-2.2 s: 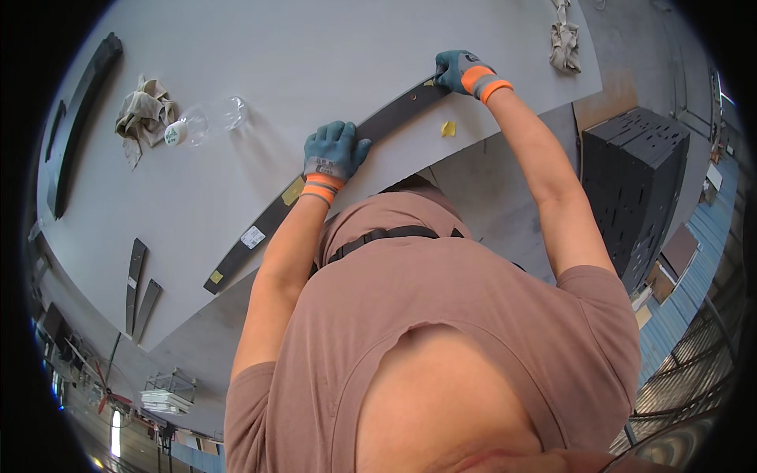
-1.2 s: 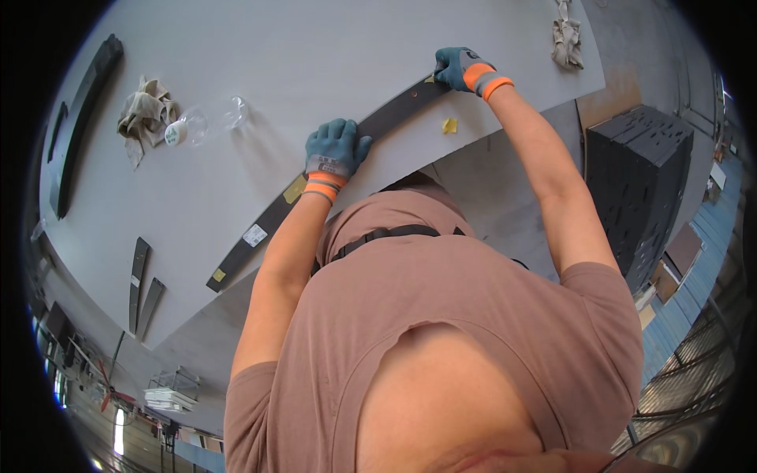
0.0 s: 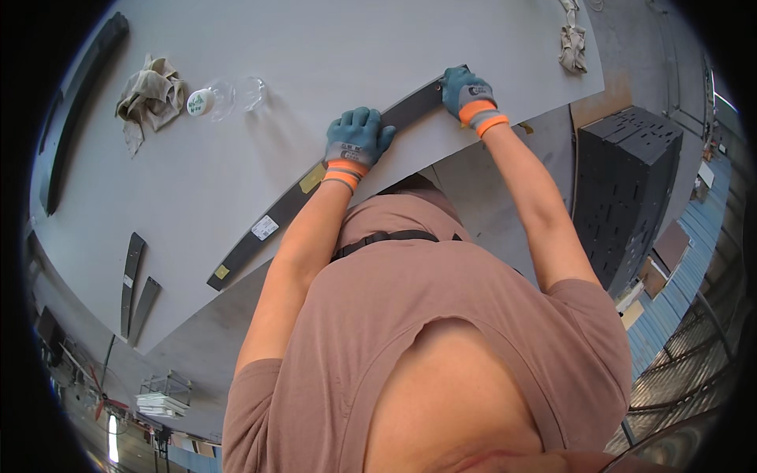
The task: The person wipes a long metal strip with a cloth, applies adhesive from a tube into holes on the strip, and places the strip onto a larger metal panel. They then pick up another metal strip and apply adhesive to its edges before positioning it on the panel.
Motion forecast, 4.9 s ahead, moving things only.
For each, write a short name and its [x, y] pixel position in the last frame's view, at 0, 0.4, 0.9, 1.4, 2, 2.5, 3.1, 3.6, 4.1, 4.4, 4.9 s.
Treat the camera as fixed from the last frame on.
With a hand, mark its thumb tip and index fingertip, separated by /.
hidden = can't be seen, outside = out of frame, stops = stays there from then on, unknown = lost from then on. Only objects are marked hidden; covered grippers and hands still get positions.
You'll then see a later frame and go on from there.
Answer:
small piece of yellow tape: [442, 80] [452, 76] [451, 75] [450, 75] [458, 96] [465, 117] stops
left hand: [389, 129]/[375, 116] [388, 129]/[374, 118] [389, 129]/[375, 116] [389, 130]/[375, 116] [389, 129]/[375, 116] [387, 128]/[374, 117] [386, 128]/[371, 116] [386, 126]/[371, 114] [384, 125]/[369, 111] [344, 123]/[335, 109] [271, 208]/[261, 198]
right hand: [449, 80]/[452, 80] [457, 78]/[460, 75] [454, 77]/[459, 76] [456, 75]/[460, 75] [451, 78]/[455, 77] [463, 113]/[466, 118] [460, 116]/[473, 122] [464, 121]/[502, 112] [498, 115]/[493, 108] [438, 130]/[435, 128] [327, 176]/[331, 169]

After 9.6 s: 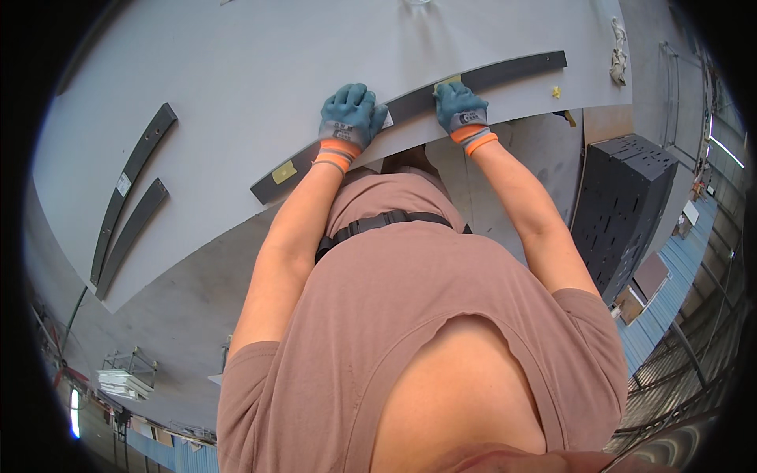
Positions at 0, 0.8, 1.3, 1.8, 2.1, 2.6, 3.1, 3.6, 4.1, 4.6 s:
rectangular piece of yellow tape: [448, 83] [449, 82] [443, 83] [446, 83] [452, 83] [461, 81] [524, 66] [566, 91] [550, 89] [557, 90]
left hand: [381, 107]/[370, 97] [383, 106]/[371, 97] [381, 105]/[370, 97] [378, 108]/[368, 97] [376, 107]/[365, 98] [372, 109]/[363, 98] [370, 109]/[360, 98] [364, 110]/[357, 98] [363, 110]/[357, 98] [375, 106]/[365, 95]
right hand: [437, 93]/[441, 91] [438, 92]/[443, 88] [441, 84]/[447, 83] [450, 79]/[449, 83] [460, 76]/[456, 81] [473, 73]/[468, 78] [534, 67]/[527, 67] [559, 92]/[561, 92] [536, 91]/[545, 87] [551, 105]/[552, 100]

